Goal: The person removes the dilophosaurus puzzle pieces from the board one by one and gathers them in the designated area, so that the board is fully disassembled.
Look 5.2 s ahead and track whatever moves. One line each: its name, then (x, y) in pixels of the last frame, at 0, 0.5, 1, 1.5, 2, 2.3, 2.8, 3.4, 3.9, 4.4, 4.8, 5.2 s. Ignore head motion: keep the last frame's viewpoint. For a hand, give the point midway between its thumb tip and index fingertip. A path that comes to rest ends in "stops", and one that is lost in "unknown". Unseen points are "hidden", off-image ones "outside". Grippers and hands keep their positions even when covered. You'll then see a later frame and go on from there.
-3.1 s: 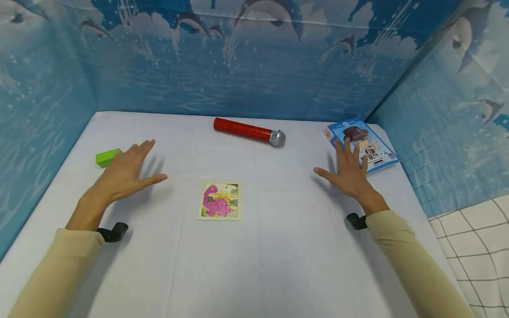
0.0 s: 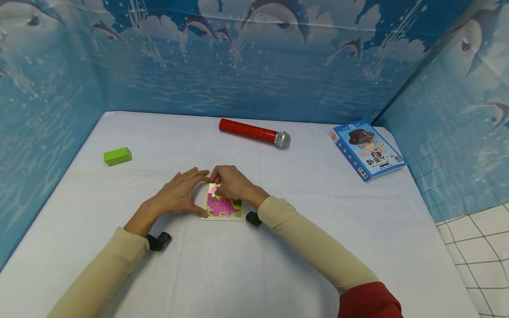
puzzle piece with pink dinosaur head: (214, 188) (216, 190) (229, 188) (260, 187) (262, 189) hidden hidden hidden hidden hidden (262, 189) (262, 189)
pale puzzle piece with pink snout: (224, 189) (224, 189) (224, 189) (224, 189) (224, 189) (224, 189) (224, 189) (224, 190) (224, 189) (224, 190) (247, 187) (274, 187)
right hand: (221, 187) (221, 187) (235, 180) (266, 180) (267, 182) (252, 182) (234, 190) (233, 190) (233, 190) (231, 186) (255, 181) (281, 182)

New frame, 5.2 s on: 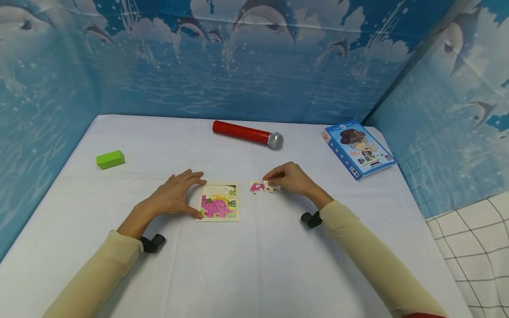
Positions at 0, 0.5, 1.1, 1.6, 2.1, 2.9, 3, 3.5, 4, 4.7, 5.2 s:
corner puzzle piece with green leaves: (231, 190) (231, 190) (231, 190) (230, 189) (228, 188) (250, 183) (263, 183) (289, 187) stops
right hand: (274, 180) (278, 182) (261, 182) (235, 188) (235, 188) (257, 176) (268, 176) (295, 182) (294, 181) (244, 187) (215, 198)

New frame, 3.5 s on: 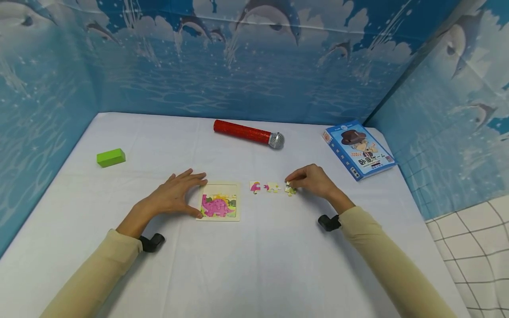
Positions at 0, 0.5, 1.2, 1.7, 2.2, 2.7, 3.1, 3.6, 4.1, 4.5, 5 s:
right hand: (296, 182) (295, 181) (245, 187) (217, 198) (216, 197) (215, 195) (215, 198) (213, 204) stops

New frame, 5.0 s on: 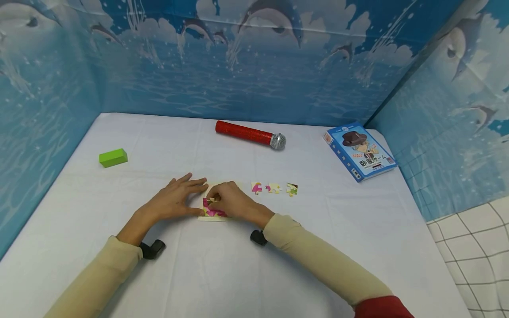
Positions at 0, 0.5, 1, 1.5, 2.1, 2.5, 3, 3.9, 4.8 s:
pink and green edge puzzle piece: (209, 201) (256, 198) (261, 202) hidden hidden hidden hidden (262, 201) (262, 201)
pink and yellow cross-shaped puzzle piece: (221, 202) (221, 202) (221, 202) (221, 202) (221, 201) (221, 200) (221, 199) (277, 203) (277, 203)
right hand: (215, 204) (262, 199) (269, 201) (237, 197) (230, 196) (229, 196) (229, 192) (286, 195) (249, 197)

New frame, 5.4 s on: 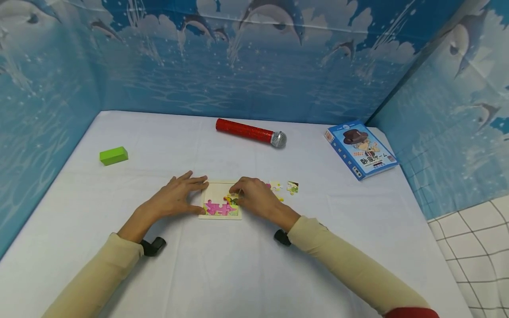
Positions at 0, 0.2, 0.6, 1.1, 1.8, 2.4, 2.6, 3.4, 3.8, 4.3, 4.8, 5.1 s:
yellow and green edge puzzle piece: (231, 200) (232, 200) (231, 200) (231, 199) (231, 200) (271, 198) (289, 200) (294, 203) stops
right hand: (242, 196) (242, 196) (239, 199) (238, 198) (238, 200) (280, 195) (297, 197) (279, 196) (232, 203) (218, 205) stops

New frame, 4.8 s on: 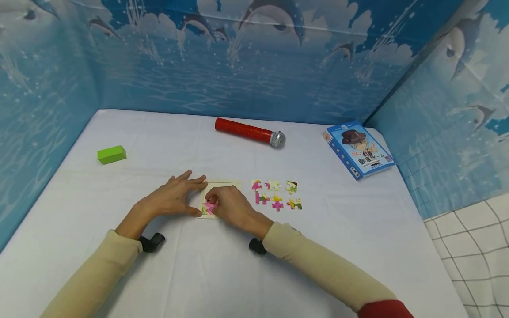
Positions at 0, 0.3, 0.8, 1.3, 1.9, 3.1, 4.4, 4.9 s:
pink and green corner puzzle piece: (209, 208) (209, 208) (208, 208) (238, 217) (261, 220) hidden (262, 221) (262, 221)
pink puzzle piece with dinosaur legs: (221, 210) (221, 210) (221, 210) (221, 210) (221, 210) (219, 209) (244, 210) (279, 221)
right hand: (220, 204) (218, 203) (217, 206) (244, 210) (268, 214) (229, 208) (256, 204) (289, 216)

